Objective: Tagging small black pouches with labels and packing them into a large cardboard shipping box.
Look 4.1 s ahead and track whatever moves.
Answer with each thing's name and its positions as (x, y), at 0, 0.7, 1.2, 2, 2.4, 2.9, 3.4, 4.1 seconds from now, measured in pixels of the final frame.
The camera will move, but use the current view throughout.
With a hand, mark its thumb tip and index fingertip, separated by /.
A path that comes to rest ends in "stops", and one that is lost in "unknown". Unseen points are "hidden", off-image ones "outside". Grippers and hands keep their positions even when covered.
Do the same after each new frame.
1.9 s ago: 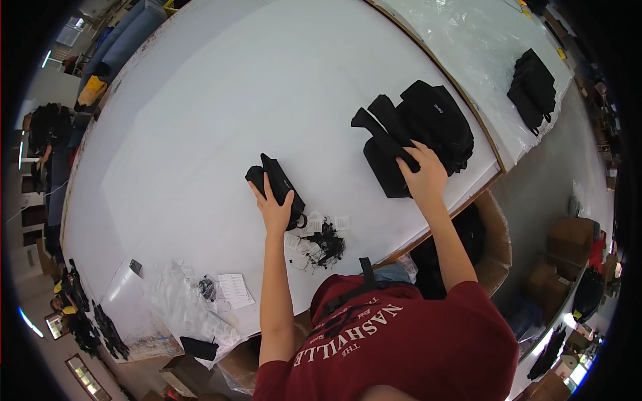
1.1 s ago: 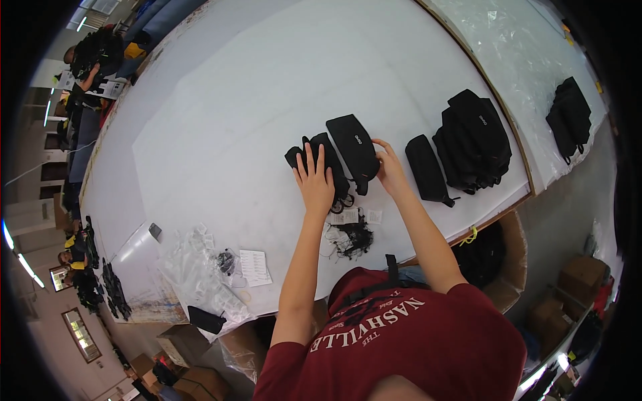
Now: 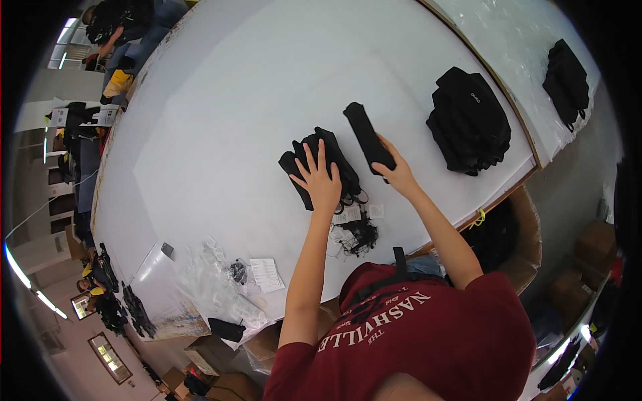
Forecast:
black pouch: (369, 138) (348, 149) (348, 149) hidden hidden hidden hidden hidden
black pouch: (475, 103) (481, 98) (467, 66) (365, 147) (365, 147) hidden hidden hidden
black pouch: hidden hidden hidden (489, 108) (489, 107) (363, 132) (371, 136) hidden
black pouch: hidden hidden hidden hidden hidden (471, 107) (464, 103) (380, 131)
left hand: (339, 161)/(324, 142) (348, 158)/(336, 139) (345, 158)/(334, 139) (360, 153)/(357, 134) unknown
right hand: (375, 167)/(380, 138) (468, 124)/(479, 85) (459, 98)/(468, 68) (432, 125)/(436, 106) (489, 115)/(502, 101) (376, 149)/(378, 126) (454, 123)/(474, 99) (431, 136)/(435, 108)

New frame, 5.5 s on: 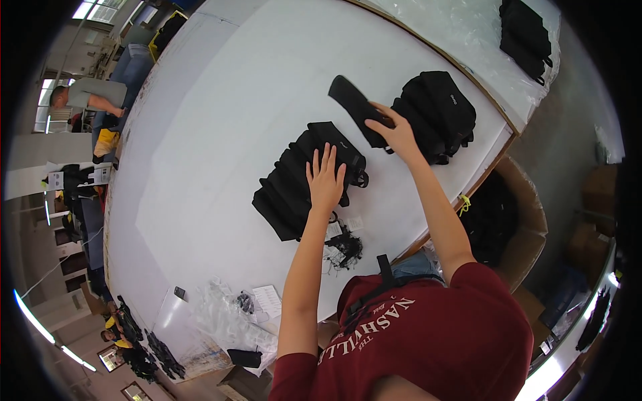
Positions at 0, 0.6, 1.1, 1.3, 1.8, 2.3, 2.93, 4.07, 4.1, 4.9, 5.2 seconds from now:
row of black pouches: (306, 182) (306, 182) (306, 182) (306, 182) (299, 177) (300, 179) (264, 238) (296, 359) (296, 356) (305, 333) (302, 338)
black pouch: (360, 111) (352, 141) (352, 141) hidden hidden hidden hidden hidden hidden hidden hidden
black pouch: hidden (404, 123) (369, 120) (362, 134) (362, 128) (353, 127) (318, 149) hidden hidden hidden hidden
left hand: (343, 167)/(332, 148) (354, 161)/(348, 142) (353, 161)/(347, 143) (344, 167)/(338, 148) (287, 214)/(273, 206) (290, 191)/(282, 190) (274, 229)/(253, 220) (313, 356)/(316, 354) (313, 354)/(315, 352) (308, 336)/(314, 344) (306, 341)/(309, 352)
right hand: (367, 125)/(370, 106) (396, 143)/(399, 128) (391, 121)/(387, 105) (374, 133)/(369, 125) (359, 146)/(367, 117) (344, 151)/(357, 127) (317, 189)/(317, 158) (294, 348)/(289, 332) (294, 346)/(288, 330) (296, 327)/(287, 317) (295, 329)/(283, 326)

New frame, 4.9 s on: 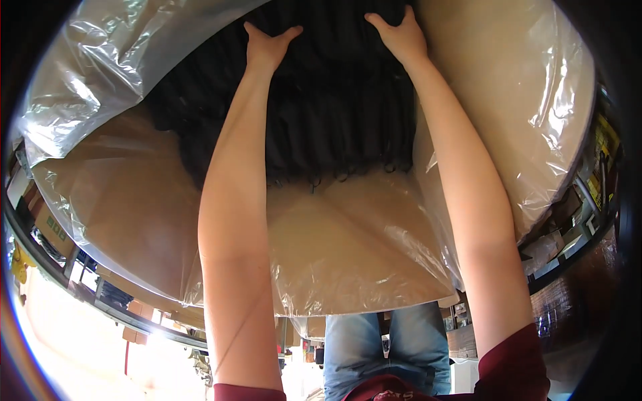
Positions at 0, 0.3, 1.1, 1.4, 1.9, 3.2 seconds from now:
row of black pouches: (336, 40) (336, 42) (318, 53) stops
clear plastic box liner: (110, 65) (110, 65) (110, 65) (110, 65) (157, 46) (215, 158)
left hand: (303, 29)/(248, 22) (302, 33)/(239, 22) (331, 99)/(287, 59) (183, 255)/(148, 261) (173, 245)/(175, 245) (244, 258)/(242, 218)
right hand: (364, 16)/(398, 5) (370, 22)/outside (386, 57)/(396, 27) (470, 224)/(482, 217) (492, 185)/(499, 185) (232, 201)/(242, 168)

